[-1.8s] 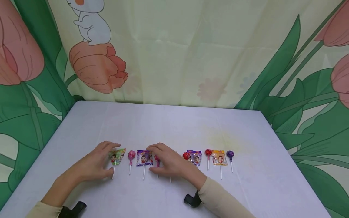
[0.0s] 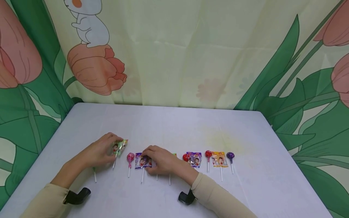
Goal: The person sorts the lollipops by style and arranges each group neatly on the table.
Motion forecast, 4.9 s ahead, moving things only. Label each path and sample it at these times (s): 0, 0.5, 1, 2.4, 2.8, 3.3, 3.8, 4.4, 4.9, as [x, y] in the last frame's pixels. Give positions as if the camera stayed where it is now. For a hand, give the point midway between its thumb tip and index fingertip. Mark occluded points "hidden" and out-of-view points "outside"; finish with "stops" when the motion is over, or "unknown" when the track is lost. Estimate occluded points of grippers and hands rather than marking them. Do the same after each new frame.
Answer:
green flat-packet lollipop: [119, 147] [121, 134] [123, 130] stops
purple flat-packet lollipop: [143, 160] [143, 161] [142, 161] [142, 160] [142, 160] [142, 159] [142, 158] [142, 147] [140, 136]
left hand: [121, 150] [122, 137] [124, 132] stops
right hand: [145, 163] [145, 163] [145, 163] [144, 162] [144, 161] [144, 159] [144, 159] [144, 148] [141, 137]

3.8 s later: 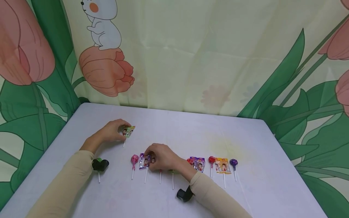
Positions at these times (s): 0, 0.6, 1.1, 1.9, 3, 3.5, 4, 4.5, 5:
purple flat-packet lollipop: [147, 160] [147, 149] [144, 138] [143, 133] stops
right hand: [149, 162] [149, 151] [146, 139] [145, 134] [145, 135] [149, 141] [156, 145] [158, 149] [162, 153]

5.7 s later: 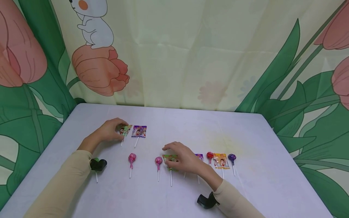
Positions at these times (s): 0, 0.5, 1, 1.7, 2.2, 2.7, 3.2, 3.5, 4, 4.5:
green flat-packet lollipop: [171, 162] [171, 162] [171, 162] [171, 161] [171, 160] [171, 160] [171, 160] [170, 158] [169, 152] [167, 145]
right hand: [166, 157] [169, 161] [171, 164] [171, 163] [171, 162] [171, 162] [171, 162] [170, 160] [170, 154] [167, 147]

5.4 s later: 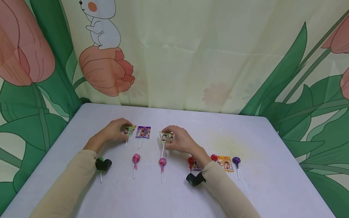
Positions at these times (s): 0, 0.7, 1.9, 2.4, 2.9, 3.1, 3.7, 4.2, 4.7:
green flat-packet lollipop: [167, 137] [162, 134] [158, 134] stops
right hand: [166, 139] [161, 136] [158, 135] [158, 136] [161, 137] [162, 138] [163, 141] [164, 144] [166, 147]

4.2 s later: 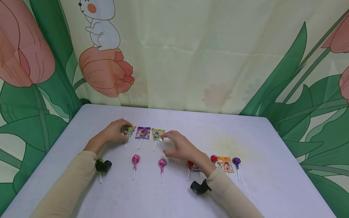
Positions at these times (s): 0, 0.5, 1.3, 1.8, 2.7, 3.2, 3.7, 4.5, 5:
right hand: [164, 145] [165, 147] [169, 151] [171, 155] [181, 156] [187, 158] [194, 161] [199, 164] [200, 165]

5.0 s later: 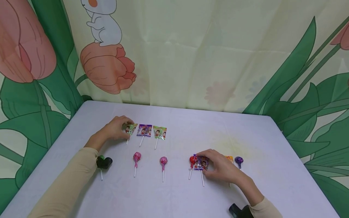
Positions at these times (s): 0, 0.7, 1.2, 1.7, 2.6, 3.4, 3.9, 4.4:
purple flat-packet lollipop: [201, 162] [200, 161] [201, 161] [202, 160] [200, 150] [193, 145] [189, 143] [185, 141]
right hand: [202, 164] [202, 164] [203, 163] [204, 161] [202, 152] [194, 146] [190, 145] [186, 142]

